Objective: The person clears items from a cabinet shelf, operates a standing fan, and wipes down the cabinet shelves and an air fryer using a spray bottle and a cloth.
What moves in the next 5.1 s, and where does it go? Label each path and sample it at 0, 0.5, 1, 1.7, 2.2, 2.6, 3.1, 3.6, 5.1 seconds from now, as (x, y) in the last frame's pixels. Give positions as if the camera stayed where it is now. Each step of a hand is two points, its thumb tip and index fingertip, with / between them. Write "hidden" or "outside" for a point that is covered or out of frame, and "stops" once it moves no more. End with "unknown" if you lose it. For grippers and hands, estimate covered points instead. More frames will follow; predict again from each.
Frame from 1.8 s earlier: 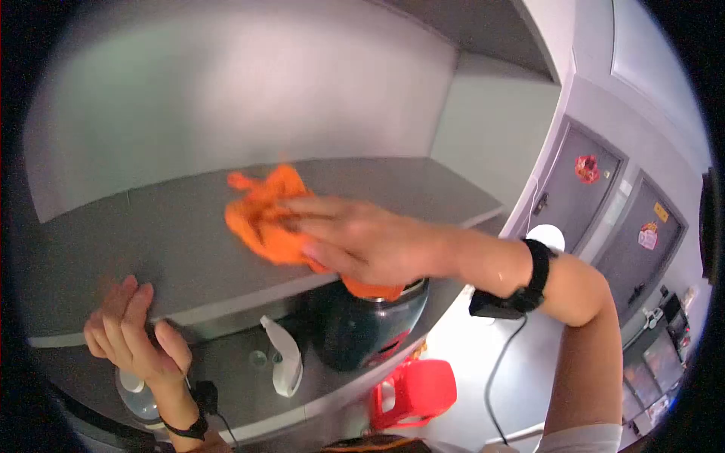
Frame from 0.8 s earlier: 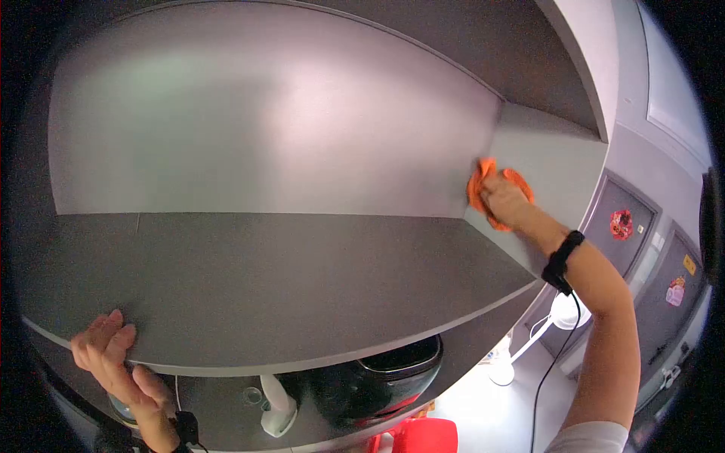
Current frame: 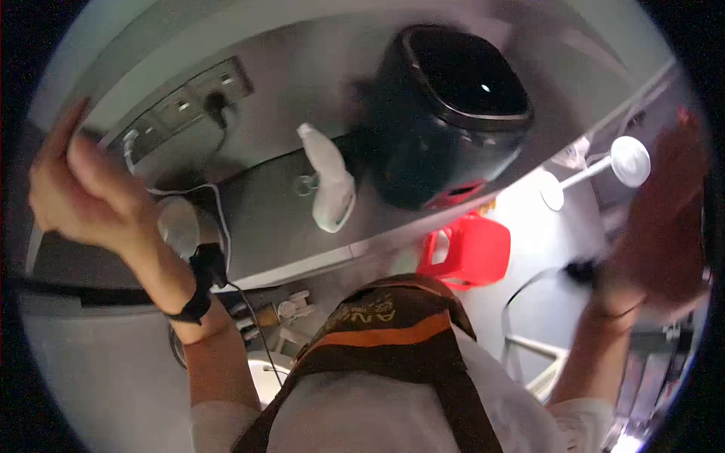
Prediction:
white spray bottle: (330, 181) (323, 208) hidden (384, 421) (231, 264) (229, 221) (230, 211) stops
left hand: (76, 135)/(82, 102) (95, 139)/(65, 118) (59, 329)/(43, 313) (405, 403)/(292, 402) (263, 269)/(226, 269) (252, 229)/(221, 224) (255, 222)/(225, 216) (255, 218)/(231, 214) (249, 215)/(221, 207)
right hand: (606, 226)/(643, 168) (294, 205)/(299, 173) unknown

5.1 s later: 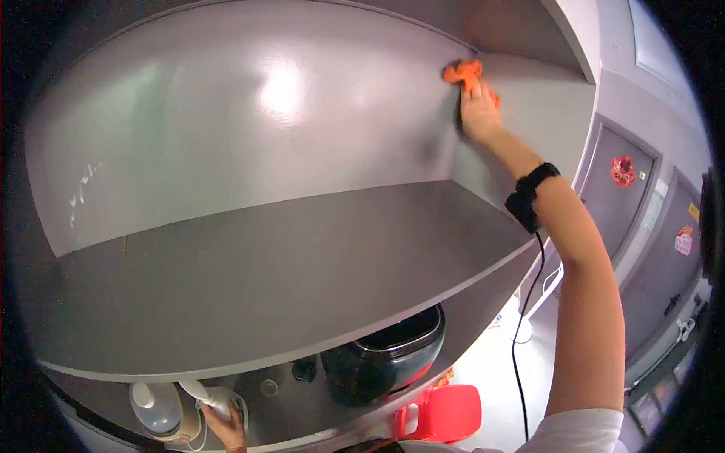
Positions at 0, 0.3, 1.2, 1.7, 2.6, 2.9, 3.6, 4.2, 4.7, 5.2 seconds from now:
orange cloth: (469, 79) (447, 177) (51, 240) (41, 268) (37, 280) hidden (35, 294) (164, 357) (391, 205) (77, 273)
right hand: (468, 100)/(469, 83) (447, 188)/(437, 183) (76, 212)/(67, 197) (65, 241)/(58, 236) (42, 269)/(40, 262) unknown

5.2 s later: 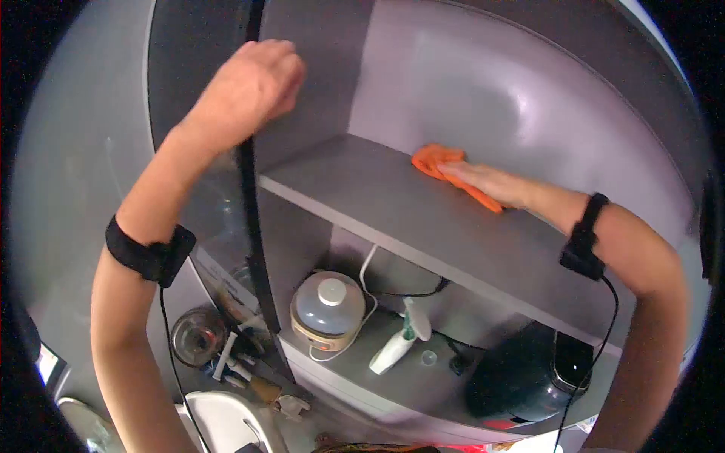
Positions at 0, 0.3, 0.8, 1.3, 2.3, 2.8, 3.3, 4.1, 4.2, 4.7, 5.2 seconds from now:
orange cloth: (447, 168) (353, 135) (284, 160) (632, 295) (630, 288) (310, 161) (642, 305) (285, 155) (276, 161) (613, 358) (641, 299)
left hand: (288, 77)/(292, 67) (287, 82)/(288, 73) (290, 79)/(295, 67) (289, 78)/(293, 65) (283, 71)/(285, 62) (279, 74)/(286, 61) (283, 69)/(284, 63) (277, 70)/(274, 61) (268, 70)/(269, 59) (213, 73)/(220, 77) (609, 369)/(620, 368)
right hand: (450, 165)/(441, 175) (338, 134)/(338, 146) (287, 174)/(296, 161) (631, 286)/(623, 290) (636, 286)/(625, 289) (302, 202)/(331, 173) (644, 293)/(633, 293) (263, 188)/(263, 176) (275, 204)/(263, 196) (641, 373)/(637, 370) (644, 310)/(642, 304)

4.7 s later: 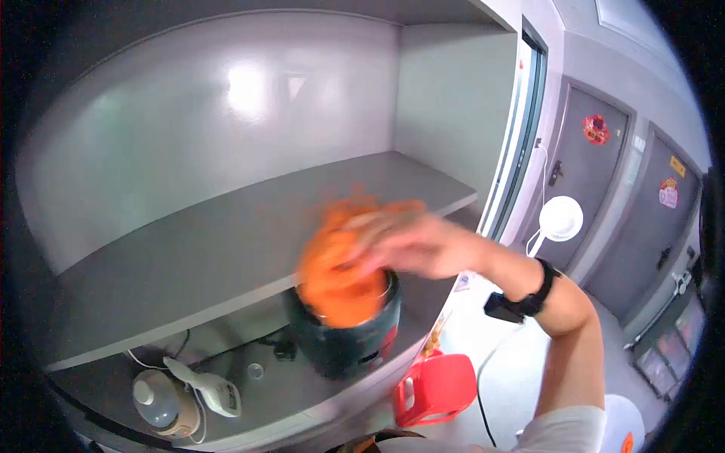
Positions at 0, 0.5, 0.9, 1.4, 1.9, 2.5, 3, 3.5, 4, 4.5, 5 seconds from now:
orange cloth: (343, 263) (385, 157) (461, 57) (479, 212) (287, 398) (278, 400) stops
small dark green object: (284, 350) (284, 350) (284, 350) (284, 350) (284, 350) (281, 336) (281, 378) outside hidden hidden hidden
wooden toothpick: hidden hidden hidden (229, 436) (274, 419) hidden hidden hidden hidden hidden hidden
right hand: (379, 261)/(359, 267) (389, 166)/(388, 162) (460, 66)/(464, 54) (487, 210)/(481, 196) (291, 394)/(282, 388) (264, 361)/(267, 342) (295, 399)/(289, 379) outside unknown

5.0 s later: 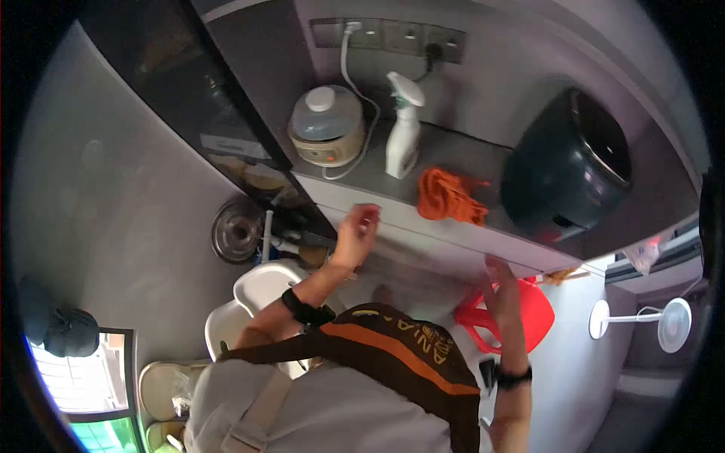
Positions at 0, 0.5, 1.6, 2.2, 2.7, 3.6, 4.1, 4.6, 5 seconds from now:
orange cloth: (450, 197) (450, 197) (450, 197) (393, 141) (387, 138) (438, 145) (483, 160) (465, 200) (399, 136)
white spray bottle: (403, 128) (404, 129) (437, 210) (356, 242) (353, 238) (353, 188) (410, 141) (483, 126) (482, 122)
left hand: (377, 221)/(379, 212) (321, 130)/(313, 109) (443, 238)/(428, 208) (369, 261)/(358, 239) (359, 261)/(348, 238) (376, 206)/(368, 182) (422, 168)/(411, 142) (481, 150)/(471, 118) (352, 124)/(338, 114)
right hand: (486, 275)/(494, 259) (386, 108)/(396, 101) (416, 180)/(425, 173) (375, 131)/(387, 118) (374, 134)/(371, 125) (423, 151)/(424, 141) (467, 157)/(482, 144) (459, 226)/(449, 204) (404, 148)/(399, 133)

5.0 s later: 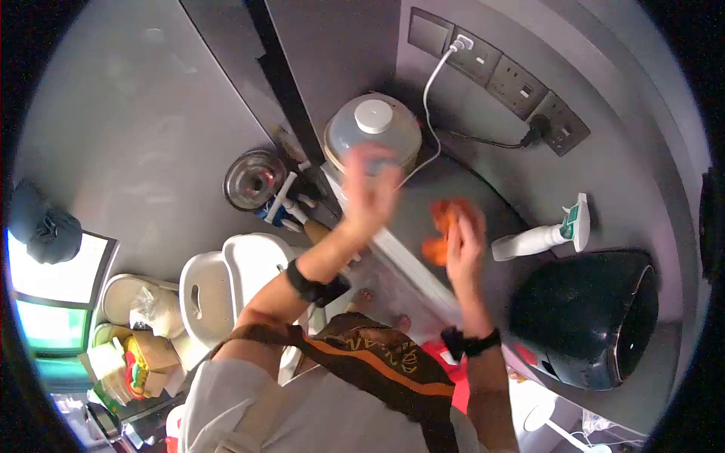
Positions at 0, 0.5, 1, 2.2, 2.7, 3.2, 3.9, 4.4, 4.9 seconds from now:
orange cloth: (446, 230) (433, 219) (448, 222) (391, 179) (391, 179) (391, 179) (410, 124) (394, 121) (386, 114)
beige egg cooker with clear lid: (373, 136) (371, 141) (375, 139) (319, 143) (299, 170) (316, 138) (317, 104) (318, 94) (289, 100)
red food packet: hidden hidden hidden hidden (412, 103) (506, 186) (487, 180) stops
beige printed packet: hidden hidden hidden (394, 128) (453, 148) (524, 181) (500, 194) stops
left hand: (401, 176)/(391, 155) (334, 158)/(338, 162) (347, 155)/(362, 153) (268, 188)/(297, 170) (257, 212)/(284, 192) (255, 174)/(291, 157) (238, 156)/(276, 138) (236, 153)/(272, 134) (192, 185)/(230, 149)
right hand: (447, 221)/(452, 202) (448, 202)/(455, 187) (450, 214)/(452, 195) (386, 170)/(391, 154) (459, 128)/(460, 137) (524, 200)/(550, 188) (413, 143)/(417, 122) (363, 142)/(363, 128) (396, 119)/(396, 107)

